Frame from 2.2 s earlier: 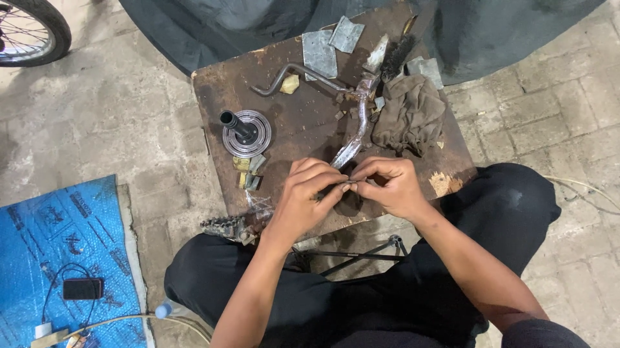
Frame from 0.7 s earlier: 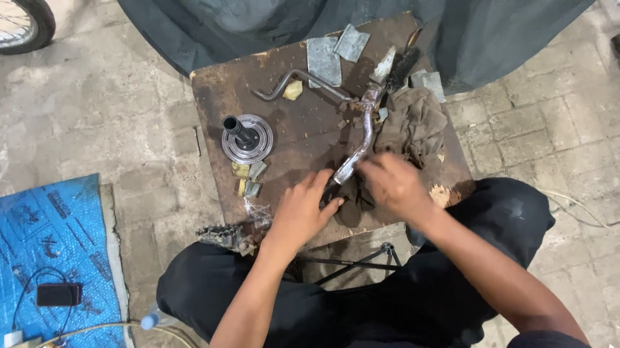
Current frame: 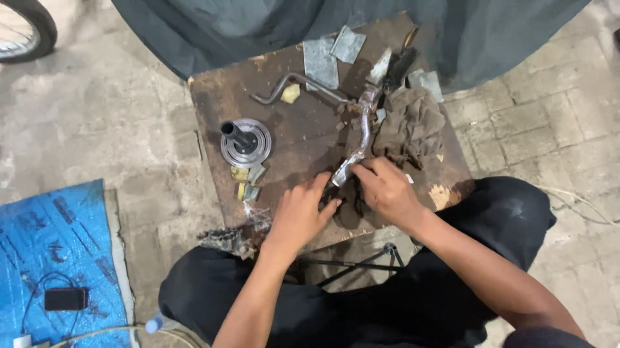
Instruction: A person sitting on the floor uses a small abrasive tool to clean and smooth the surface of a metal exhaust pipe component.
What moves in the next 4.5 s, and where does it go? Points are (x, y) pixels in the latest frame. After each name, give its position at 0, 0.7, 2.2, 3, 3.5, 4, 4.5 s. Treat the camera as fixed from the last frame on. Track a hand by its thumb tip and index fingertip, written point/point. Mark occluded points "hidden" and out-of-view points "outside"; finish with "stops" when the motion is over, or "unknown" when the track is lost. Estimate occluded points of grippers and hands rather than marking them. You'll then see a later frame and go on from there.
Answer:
small folded sandpaper piece: (353, 167) (361, 162) (354, 167) (350, 174) (341, 183) stops
right hand: (360, 169)/(351, 167) (371, 160)/(365, 162) (355, 166)/(356, 164) (351, 175)/(351, 175) (341, 186)/(344, 186) (342, 185)/(342, 183) (338, 185)/(338, 184)

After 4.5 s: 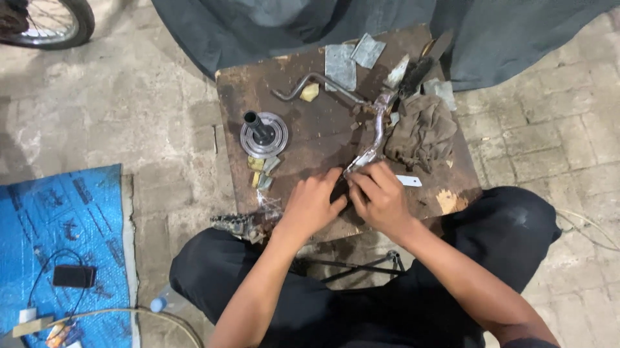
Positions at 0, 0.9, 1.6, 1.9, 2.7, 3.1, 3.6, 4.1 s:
small folded sandpaper piece: (349, 177) (369, 155) (369, 160) (377, 150) (377, 150) (376, 148) (372, 146) (371, 145)
right hand: (349, 177)/(348, 176) (372, 157)/(369, 157) (371, 160)/(374, 160) (377, 151)/(375, 152) (381, 152)/(383, 146) (379, 155)/(373, 146) (375, 149)/(369, 145) (373, 146)/(369, 145)

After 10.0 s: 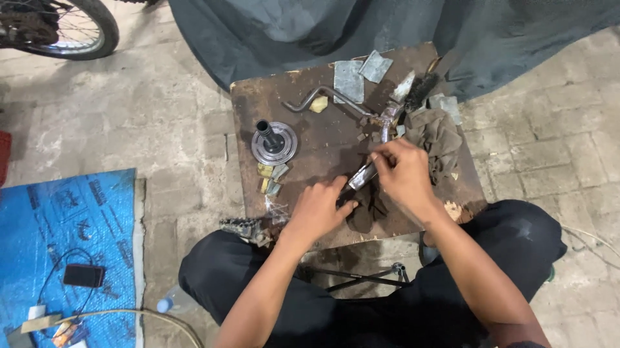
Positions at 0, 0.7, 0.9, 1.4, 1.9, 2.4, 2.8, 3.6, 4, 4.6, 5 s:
small folded sandpaper piece: (373, 153) (368, 158) (371, 153) (369, 154) (367, 156) (368, 158) (367, 159) (374, 152) (374, 151) (360, 166) (365, 160)
left hand: (348, 206)/(342, 183) (349, 205)/(342, 182) (349, 205)/(343, 180) (348, 204)/(342, 180) (347, 205)/(342, 181) (346, 200)/(343, 181) (343, 199)/(342, 181) (338, 199)/(341, 182) stops
right hand: (374, 157)/(373, 154) (373, 160)/(368, 158) (372, 156)/(372, 155) (371, 157)/(369, 155) (371, 161)/(371, 157) (371, 163)/(370, 158) (371, 162)/(367, 159) (377, 155)/(375, 152) (378, 153)/(376, 151) (363, 170)/(362, 167) (369, 162)/(368, 158)

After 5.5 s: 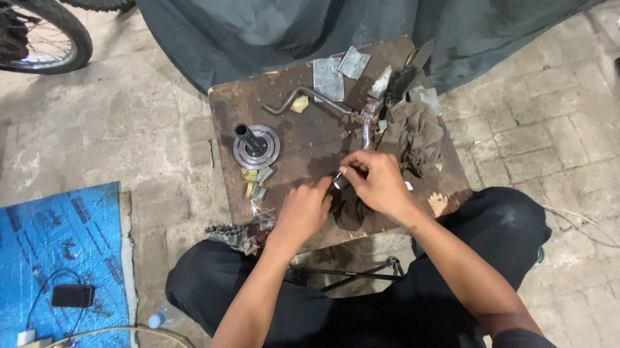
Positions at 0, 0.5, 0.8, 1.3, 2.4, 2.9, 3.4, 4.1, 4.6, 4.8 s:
small folded sandpaper piece: (341, 168) (349, 158) (349, 156) (351, 155) (352, 155) (351, 156) (350, 158) (350, 159) (354, 157) (349, 158)
right hand: (347, 170)/(343, 166) (353, 160)/(351, 158) (352, 157)/(350, 154) (356, 158)/(352, 155) (354, 157)/(351, 155) (354, 159)/(352, 156) (353, 162)/(351, 157) (355, 165)/(350, 158) (356, 161)/(353, 163) (354, 163)/(347, 162)

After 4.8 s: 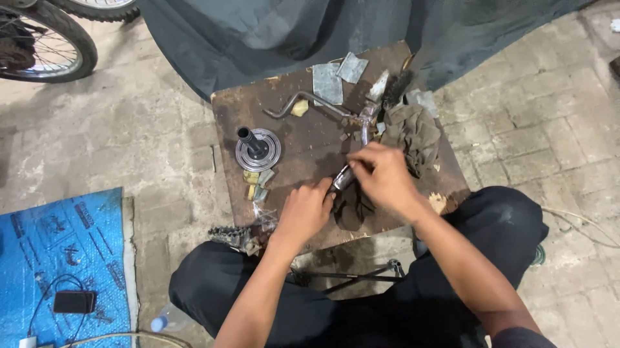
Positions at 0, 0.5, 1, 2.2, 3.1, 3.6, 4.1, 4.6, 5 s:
right hand: (354, 165)/(347, 164) (353, 163)/(348, 160) (358, 158)/(351, 154) (352, 170)/(345, 168) (359, 164)/(351, 165) (354, 168)/(345, 164) (362, 160)/(349, 159) (363, 154)/(351, 155) (354, 168)/(343, 170)

